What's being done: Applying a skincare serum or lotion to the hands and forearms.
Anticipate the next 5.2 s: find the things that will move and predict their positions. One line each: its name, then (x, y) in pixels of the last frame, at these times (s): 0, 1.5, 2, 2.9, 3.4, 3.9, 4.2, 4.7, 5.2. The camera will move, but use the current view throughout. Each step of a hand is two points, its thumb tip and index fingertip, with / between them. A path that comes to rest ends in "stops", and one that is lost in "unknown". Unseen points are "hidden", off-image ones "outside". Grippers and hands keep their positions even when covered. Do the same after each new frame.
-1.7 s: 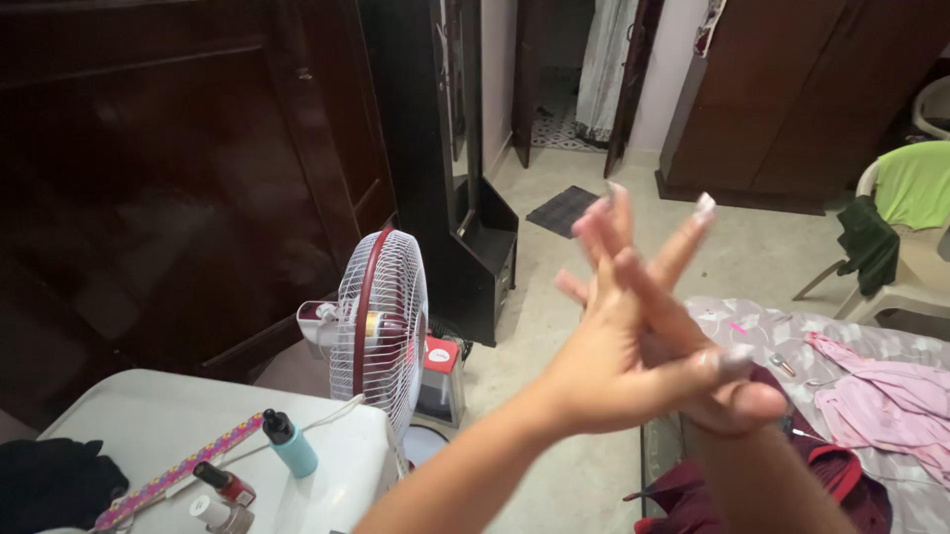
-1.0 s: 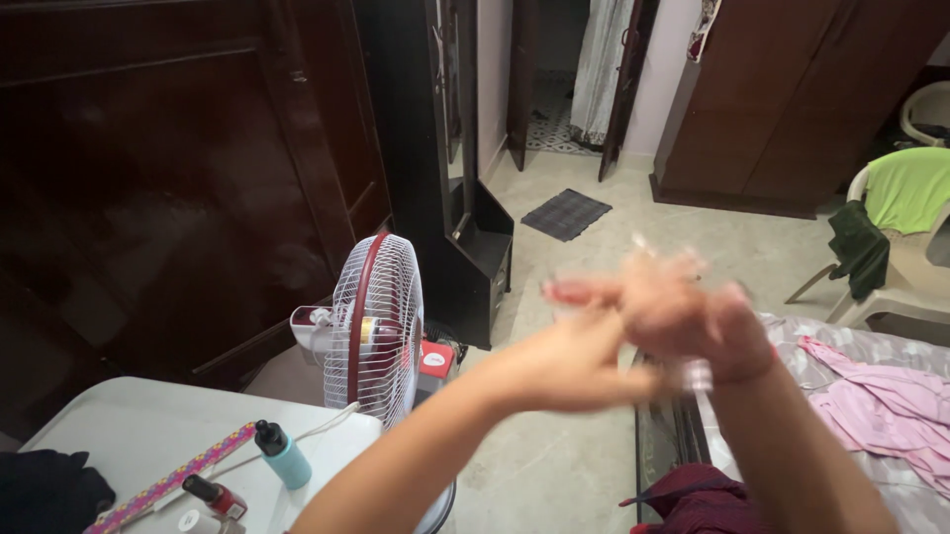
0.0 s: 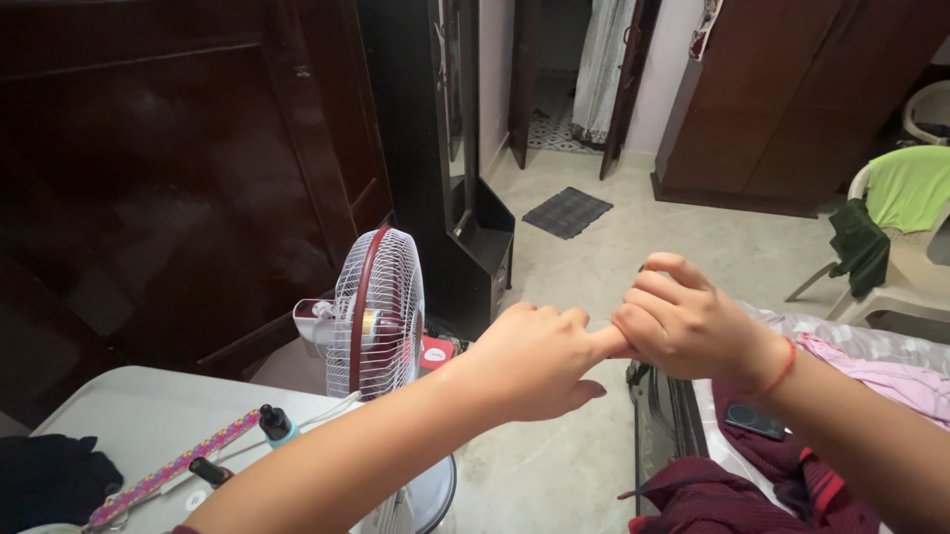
left hand: (593, 395)/(628, 342) (570, 425)/(582, 391) (563, 414)/(590, 378) (563, 453)/(553, 427) (569, 446)/(574, 423) (566, 506)/(560, 463) (576, 502)/(592, 458) (580, 393)/(587, 284) (609, 427)/(570, 319)
right hand: (606, 344)/(623, 317) (618, 379)/(631, 345) (627, 360)/(626, 321) (625, 391)/(631, 355) (625, 380)/(599, 323) (595, 399)/(610, 380) (606, 390)/(608, 368) (561, 421)/(571, 379) (579, 405)/(608, 398)

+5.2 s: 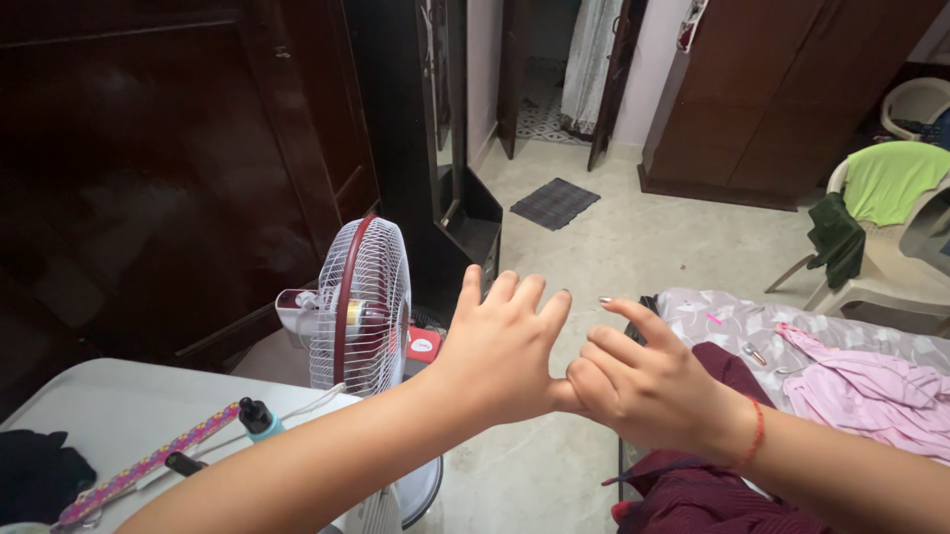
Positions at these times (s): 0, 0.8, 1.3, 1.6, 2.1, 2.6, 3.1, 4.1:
left hand: (591, 407)/(554, 301) (613, 273)/(555, 177) (611, 286)/(571, 231) (601, 281)/(634, 218) (592, 259)/(601, 202) (581, 284)/(606, 233) (580, 276)/(597, 214) (586, 289)/(583, 252)
right hand: (562, 386)/(590, 379) (564, 331)/(576, 291) (576, 318)/(575, 295) (582, 293)/(539, 281) (591, 287)/(578, 241) (553, 289)/(561, 265) (595, 252)/(575, 216) (538, 283)/(546, 259)

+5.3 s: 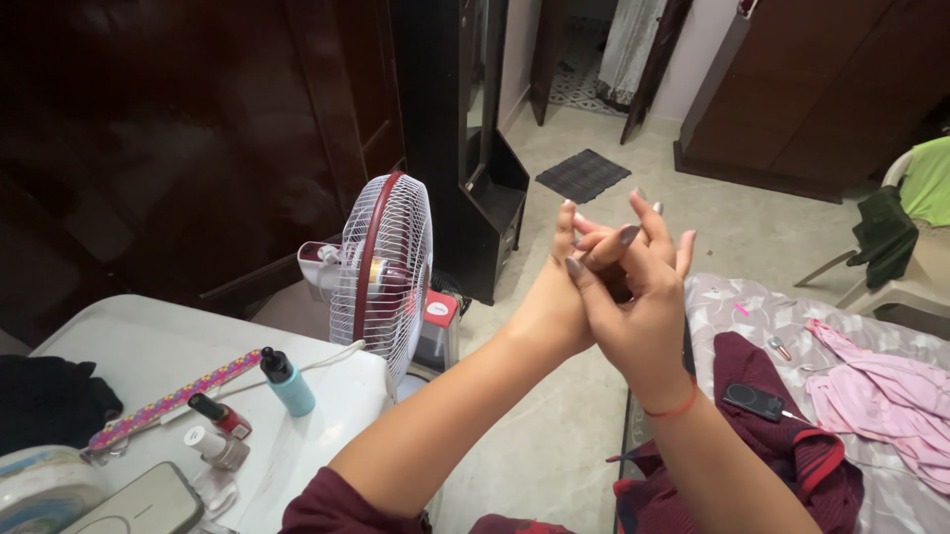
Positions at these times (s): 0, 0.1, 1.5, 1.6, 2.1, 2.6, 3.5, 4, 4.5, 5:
black dropper cap with glass pipette: (275, 365) (275, 365) (275, 365) (275, 365) (240, 400) (245, 396) (345, 261) (369, 221) (307, 281) (374, 268)
left hand: (626, 294)/(661, 256) (625, 288)/(653, 244) (371, 312)/(340, 261) (334, 335)/(274, 291) (296, 403)/(267, 395) (302, 392)/(272, 398) (294, 299)/(267, 255) (206, 281)/(279, 239) (222, 309)/(338, 250) (339, 276)/(399, 237)
right hand: (573, 265)/(582, 248) (578, 260)/(585, 241) (447, 287)/(439, 262) (385, 317)/(373, 301) (255, 380)/(255, 361) (263, 388)/(265, 360) (372, 253)/(371, 195) (394, 205)/(378, 175) (341, 269)/(324, 210) (393, 238)/(383, 218)

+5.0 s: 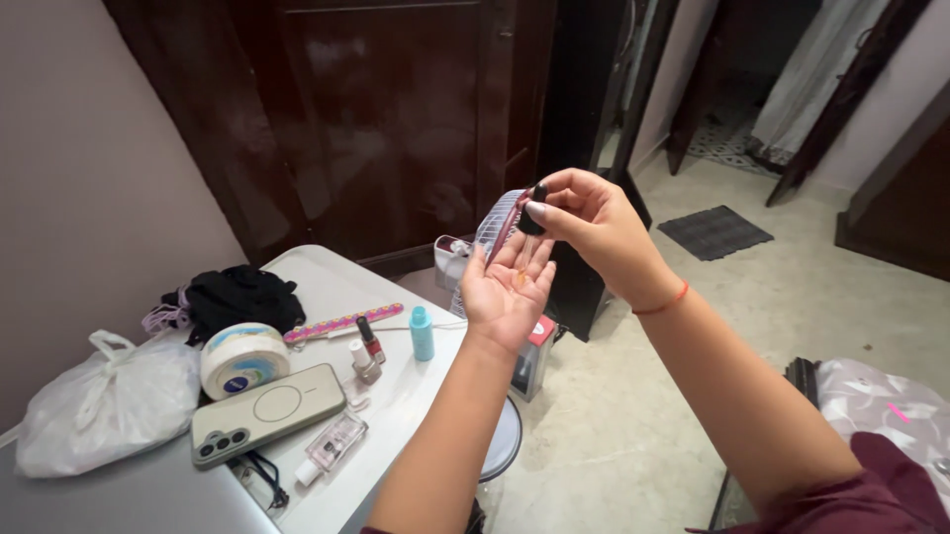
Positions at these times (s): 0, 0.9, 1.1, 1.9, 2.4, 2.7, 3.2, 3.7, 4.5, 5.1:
black dropper cap with glass pipette: (531, 217) (552, 199) (550, 209) (500, 218) (384, 288) (391, 296) (403, 311) stops
left hand: (478, 244)/(529, 226) (510, 246)/(560, 224) (510, 243)/(560, 223) (389, 250)/(431, 214) (308, 267)/(349, 224) (340, 253)/(380, 211) (497, 197)/(536, 168) (642, 233)/(692, 240) (830, 433)/(846, 419) (865, 477)/(876, 435)
right hand: (539, 210)/(534, 195) (560, 177)/(560, 176) (556, 183)/(555, 185) (526, 192)/(519, 194) (410, 274)/(412, 265) (419, 275)/(412, 268) (525, 279)/(519, 266) (604, 302)/(607, 287) (624, 265)/(621, 254) (584, 264)/(583, 254)

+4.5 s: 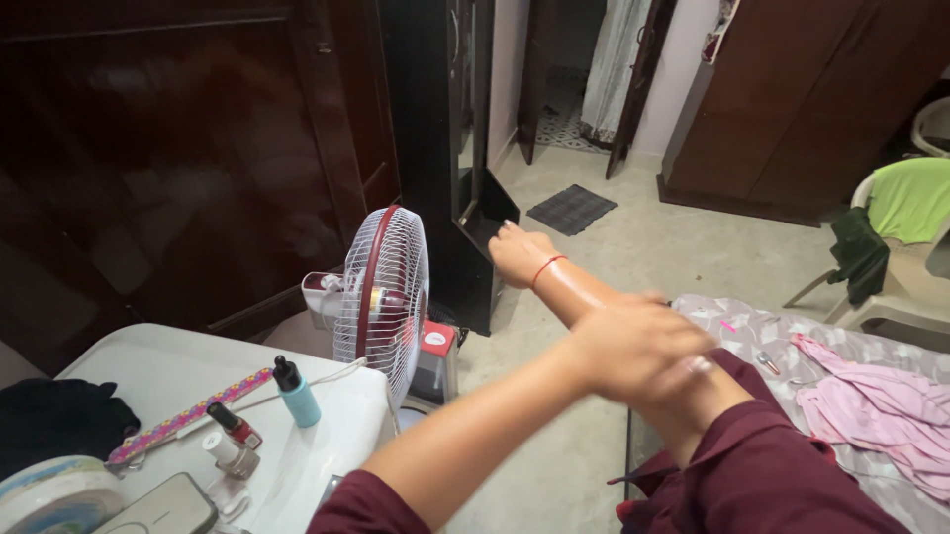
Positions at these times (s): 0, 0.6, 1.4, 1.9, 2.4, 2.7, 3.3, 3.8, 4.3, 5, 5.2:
left hand: (698, 368)/(706, 351) (731, 396)/(729, 358) (682, 388)/(682, 353) (527, 238)/(533, 240) (660, 384)/(671, 337) (540, 278)/(535, 251) (503, 227)/(569, 230) (639, 332)/(591, 278) (595, 327)/(572, 330) (577, 367)/(577, 325) (516, 309)/(517, 292)
right hand: (507, 260)/(502, 250) (469, 270)/(466, 260) (473, 285)/(478, 281) (478, 258)/(461, 238) (488, 227)/(491, 217) (484, 268)/(476, 248) (546, 147)/(514, 173) (630, 167)/(604, 145) (451, 266)/(450, 279) (416, 284)/(425, 290) (449, 285)/(440, 282)

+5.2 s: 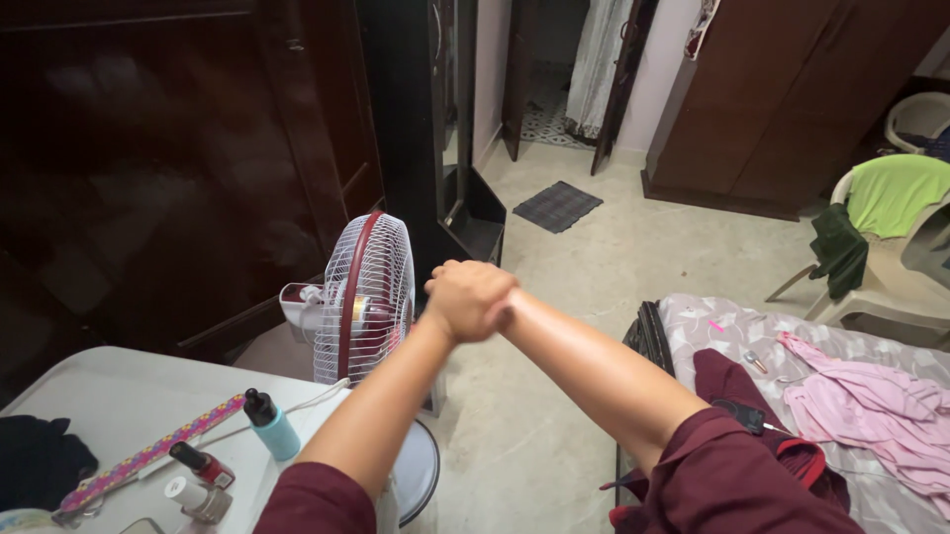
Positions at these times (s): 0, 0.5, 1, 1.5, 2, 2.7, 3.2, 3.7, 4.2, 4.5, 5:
left hand: (515, 308)/(515, 291) (505, 253)/(496, 221) (485, 250)/(457, 224) (547, 295)/(521, 238) (545, 261)/(534, 255) (513, 220)/(586, 192) (521, 167)/(526, 226) (570, 204)/(586, 225) (559, 244)/(534, 222) (698, 384)/(691, 371) (477, 288)/(463, 268)
right hand: (445, 285)/(434, 283) (480, 270)/(484, 237) (439, 303)/(413, 270) (480, 300)/(475, 279) (499, 279)/(503, 257) (589, 239)/(591, 216) (541, 246)/(539, 247) (525, 209)/(520, 252) (556, 135)/(542, 127) (486, 217)/(508, 182) (399, 253)/(404, 230)

